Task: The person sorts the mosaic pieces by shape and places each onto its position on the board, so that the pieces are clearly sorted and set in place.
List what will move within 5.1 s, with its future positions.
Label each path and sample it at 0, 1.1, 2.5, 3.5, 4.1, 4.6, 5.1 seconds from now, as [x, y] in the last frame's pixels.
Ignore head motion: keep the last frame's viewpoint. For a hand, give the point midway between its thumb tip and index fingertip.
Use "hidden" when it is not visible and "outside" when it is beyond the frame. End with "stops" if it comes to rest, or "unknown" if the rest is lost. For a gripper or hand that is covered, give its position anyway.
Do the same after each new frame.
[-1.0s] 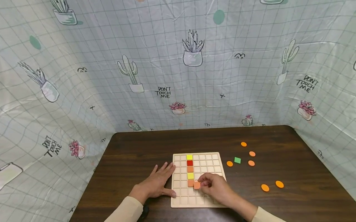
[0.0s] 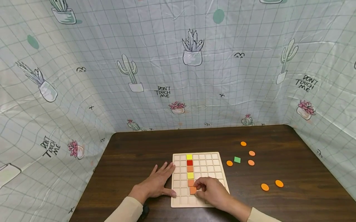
right hand: [196, 190] [195, 191] [217, 163] [237, 157] stops

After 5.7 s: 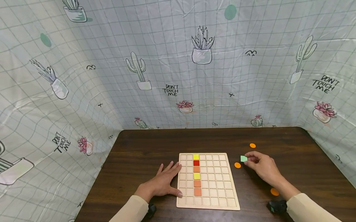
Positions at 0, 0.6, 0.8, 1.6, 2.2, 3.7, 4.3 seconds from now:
green square tile: [244, 158] [236, 163] [233, 165] [219, 174] [208, 184] [199, 200] [198, 201]
right hand: [244, 158] [237, 163] [233, 165] [221, 173] [210, 183] [201, 200] [200, 200]

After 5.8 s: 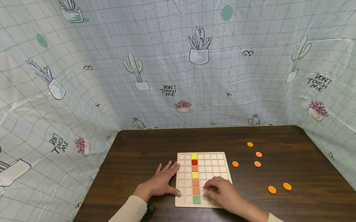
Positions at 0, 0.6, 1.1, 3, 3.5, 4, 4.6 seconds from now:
orange round disc: [272, 189] [272, 189] [272, 189] [270, 185] [264, 178] [257, 175] [245, 170]
right hand: [204, 190] [216, 184] [233, 180] [266, 185] [262, 178] [255, 174] [243, 169]

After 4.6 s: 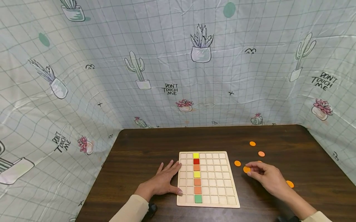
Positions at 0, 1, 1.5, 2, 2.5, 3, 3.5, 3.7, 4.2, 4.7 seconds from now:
orange round disc: [247, 170] [229, 164] [221, 160] [214, 156] [209, 155] [204, 155] stops
right hand: [246, 169] [228, 163] [222, 159] [215, 155] [210, 153] [205, 154] stops

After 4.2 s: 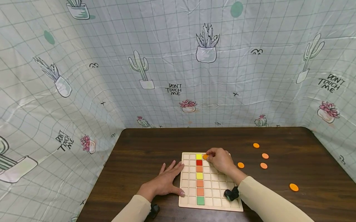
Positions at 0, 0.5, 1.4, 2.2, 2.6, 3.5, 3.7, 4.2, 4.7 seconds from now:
right hand: [207, 155] [207, 156] [209, 155] [216, 155] [222, 159] [247, 165] [254, 167] [281, 174] [291, 183]

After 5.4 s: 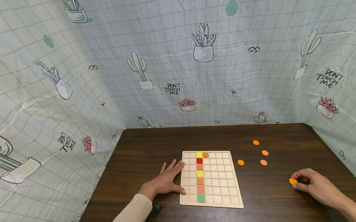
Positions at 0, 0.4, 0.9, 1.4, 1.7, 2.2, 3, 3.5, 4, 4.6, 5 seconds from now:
orange round disc: [293, 181] [289, 176] [283, 173] [276, 171] [270, 169] [259, 165] [235, 161] [219, 157] [210, 156] [207, 159] [207, 161]
right hand: [288, 179] [285, 173] [281, 170] [275, 168] [269, 167] [258, 164] [235, 159] [221, 155] [212, 155] [208, 157] [208, 159]

